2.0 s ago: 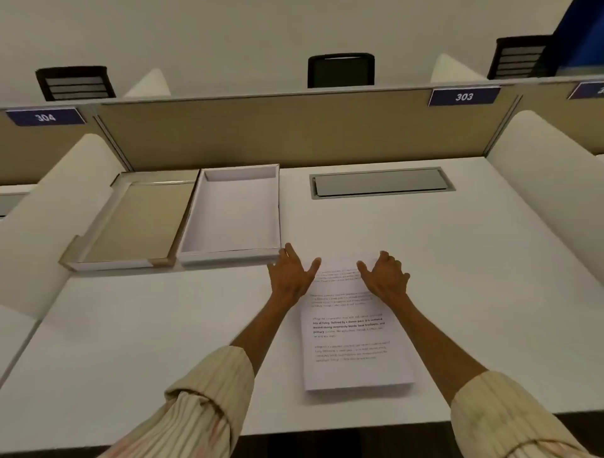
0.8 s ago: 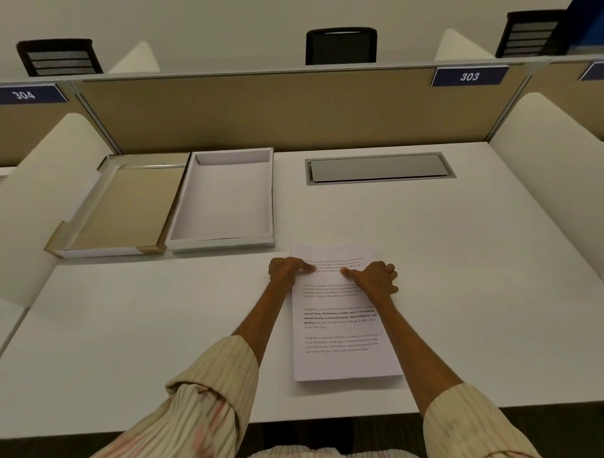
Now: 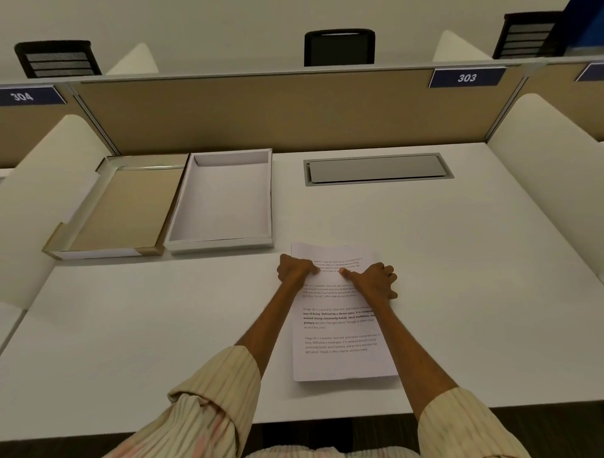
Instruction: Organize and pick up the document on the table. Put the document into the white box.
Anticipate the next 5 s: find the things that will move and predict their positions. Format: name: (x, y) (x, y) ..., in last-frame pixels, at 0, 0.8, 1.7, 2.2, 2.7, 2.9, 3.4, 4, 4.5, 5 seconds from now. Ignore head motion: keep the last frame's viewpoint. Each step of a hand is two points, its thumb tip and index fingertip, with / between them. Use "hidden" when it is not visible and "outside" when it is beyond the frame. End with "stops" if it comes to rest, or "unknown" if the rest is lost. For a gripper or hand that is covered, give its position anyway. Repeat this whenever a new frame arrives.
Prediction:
stack of printed white paper: (340, 308) (340, 305) (323, 249) (324, 248) (327, 253) (323, 262) (323, 257) (310, 242) (240, 205) (221, 189)
left hand: (319, 272)/(298, 267) (325, 272)/(315, 260) (281, 179)/(281, 191) (296, 219)/(281, 216) (314, 235)/(298, 217) (307, 247)/(293, 229) (304, 227)/(284, 213) (293, 234)/(275, 231) (221, 195)/(217, 201) (203, 191)/(197, 192)
right hand: (340, 271)/(377, 272) (343, 264)/(367, 260) (382, 188)/(375, 200) (355, 222)/(376, 209) (345, 238)/(359, 224) (342, 247)/(354, 232) (362, 218)/(362, 217) (328, 225)/(337, 228) (261, 193)/(271, 197) (234, 177)/(246, 181)

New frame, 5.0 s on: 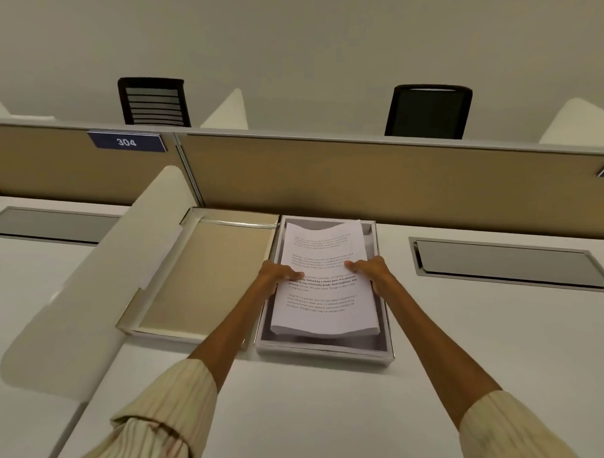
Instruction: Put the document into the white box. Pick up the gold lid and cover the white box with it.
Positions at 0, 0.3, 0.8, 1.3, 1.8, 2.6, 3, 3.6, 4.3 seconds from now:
stack of printed white paper: (325, 275) (324, 281) (322, 283) stops
gold box lid with white panel: (210, 274) (210, 274) (210, 274) (210, 274) (210, 274) (210, 274) (209, 277) (204, 272) (258, 235)
left hand: (304, 276)/(293, 272) (304, 280)/(288, 274) (305, 283)/(288, 277) (305, 285)/(292, 271) (301, 279)/(287, 262) (198, 333)/(210, 314) (208, 331)/(210, 331) (203, 323)/(171, 319) (259, 317)/(224, 293)
right hand: (343, 263)/(352, 266) (344, 274)/(353, 277) (344, 270)/(355, 274) (344, 277)/(366, 265) (345, 274)/(365, 262) (235, 324)/(245, 305) (233, 345)/(236, 349) (236, 348)/(238, 343) (239, 228)/(253, 222)

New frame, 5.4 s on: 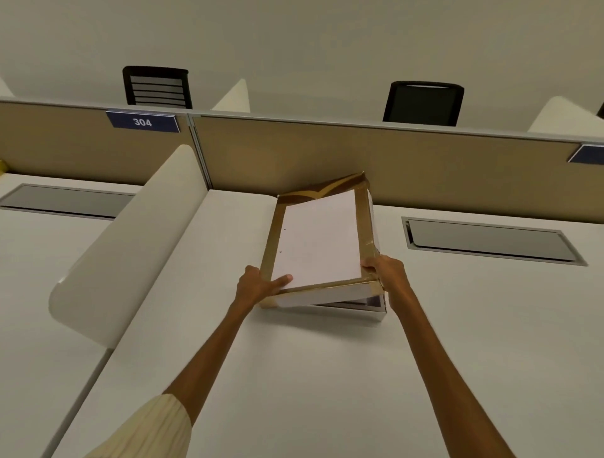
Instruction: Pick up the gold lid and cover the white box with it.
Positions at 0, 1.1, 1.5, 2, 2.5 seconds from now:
gold box lid with white panel: (319, 240) (327, 252) stops
left hand: (289, 275)/(262, 285) (282, 258)/(269, 252) (276, 225)/(275, 232) (276, 220)/(274, 225) (295, 232)/(287, 223)
right hand: (364, 258)/(367, 263) (374, 266)/(383, 264) (378, 226)/(376, 238) (379, 228)/(378, 238) (363, 235)/(374, 226)

